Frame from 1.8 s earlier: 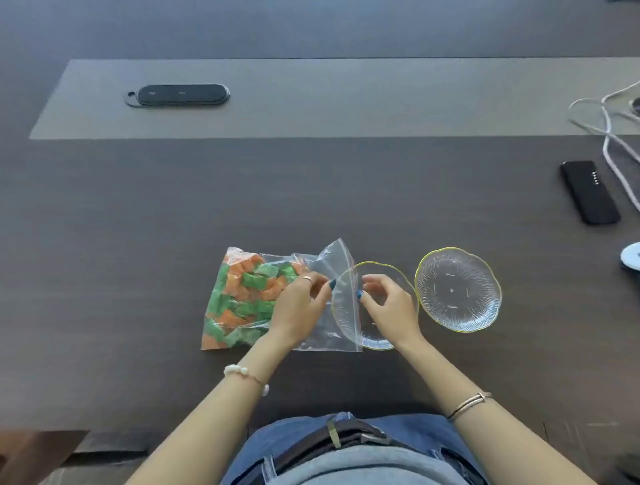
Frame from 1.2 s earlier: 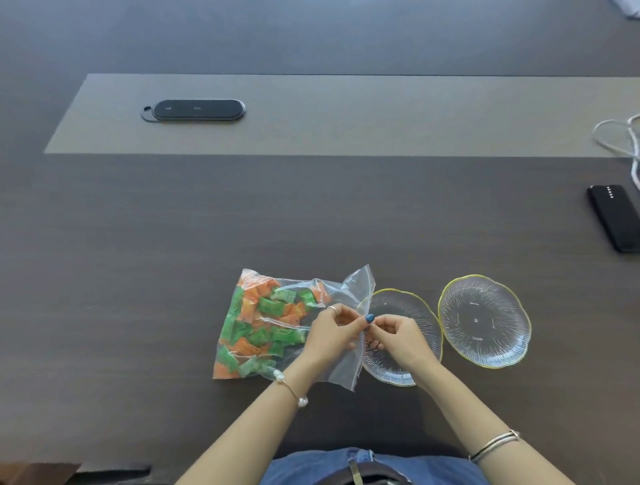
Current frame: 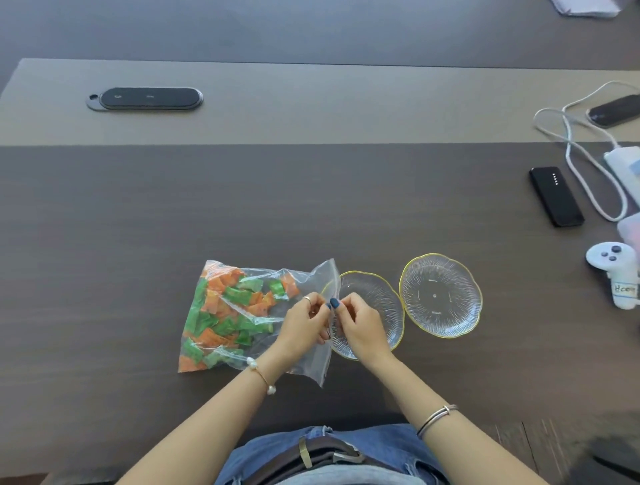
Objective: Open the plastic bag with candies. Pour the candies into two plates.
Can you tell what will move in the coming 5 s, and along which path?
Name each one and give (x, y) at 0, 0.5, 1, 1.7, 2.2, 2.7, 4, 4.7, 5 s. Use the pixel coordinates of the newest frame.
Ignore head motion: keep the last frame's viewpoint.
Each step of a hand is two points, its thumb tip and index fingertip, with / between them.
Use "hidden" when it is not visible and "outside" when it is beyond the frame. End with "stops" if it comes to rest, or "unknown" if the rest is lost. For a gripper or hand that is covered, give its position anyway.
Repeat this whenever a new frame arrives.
clear plastic zip bag: (260, 320) (260, 319) (273, 321) (280, 319) (298, 303) (294, 309) (252, 314) (447, 296) (450, 289)
orange and green wrapped candies: (230, 316) (231, 316) (238, 312) (252, 314) (291, 293) (323, 304) (345, 321) (399, 312) (400, 309)
left hand: (326, 306)/(328, 315) (323, 293)/(302, 299) (289, 308)/(279, 311) (214, 294)/(220, 301) (249, 241)/(253, 257) (245, 236)/(251, 248) (172, 244)/(176, 258) (380, 249)/(382, 254) (385, 301)/(397, 287)
right hand: (334, 301)/(337, 318) (341, 302)/(339, 312) (346, 320)/(359, 286) (296, 300)/(295, 306) (378, 286)/(372, 291) (386, 291)/(380, 285) (383, 255)/(365, 257) (516, 274)/(510, 275) (519, 267)/(513, 268)

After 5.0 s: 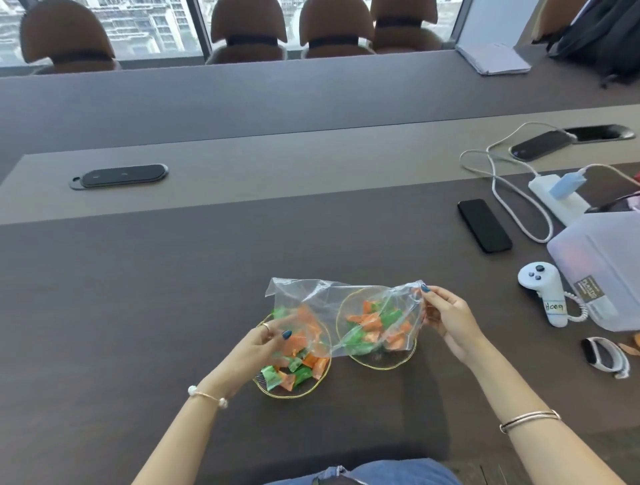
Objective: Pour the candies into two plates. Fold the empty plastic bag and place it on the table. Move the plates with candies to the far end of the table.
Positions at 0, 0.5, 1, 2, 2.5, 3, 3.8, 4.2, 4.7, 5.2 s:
clear plastic zip bag: (343, 316) (348, 300) (338, 262) (309, 332) (185, 330) (148, 364) (101, 371) stops
gold-rimmed glass plate: (289, 355) (289, 355) (289, 355) (289, 355) (289, 355) (289, 355) (289, 355) (289, 355) (288, 334) (258, 193)
gold-rimmed glass plate: (377, 328) (377, 328) (377, 328) (377, 328) (377, 328) (377, 328) (377, 328) (377, 328) (367, 311) (328, 187)
orange and green wrapped candies: (333, 344) (335, 340) (327, 340) (327, 340) (327, 340) (327, 340) (327, 340) (327, 340) (325, 321) (292, 192)
left hand: (292, 333)/(305, 318) (335, 283)/(346, 271) (328, 252)/(352, 223) (220, 322)/(221, 328) (35, 345)/(43, 346) (23, 400)/(25, 400) (247, 310)/(235, 294) (247, 340)/(239, 331) (251, 357)/(255, 344) (236, 215)/(244, 209)
right hand: (422, 291)/(414, 293) (415, 291)/(408, 290) (409, 291)/(403, 290) (374, 323)/(367, 315) (228, 304)/(224, 301) (177, 336)/(179, 335) (335, 310)/(346, 294) (407, 321)/(414, 307) (401, 324)/(398, 312) (349, 201)/(353, 196)

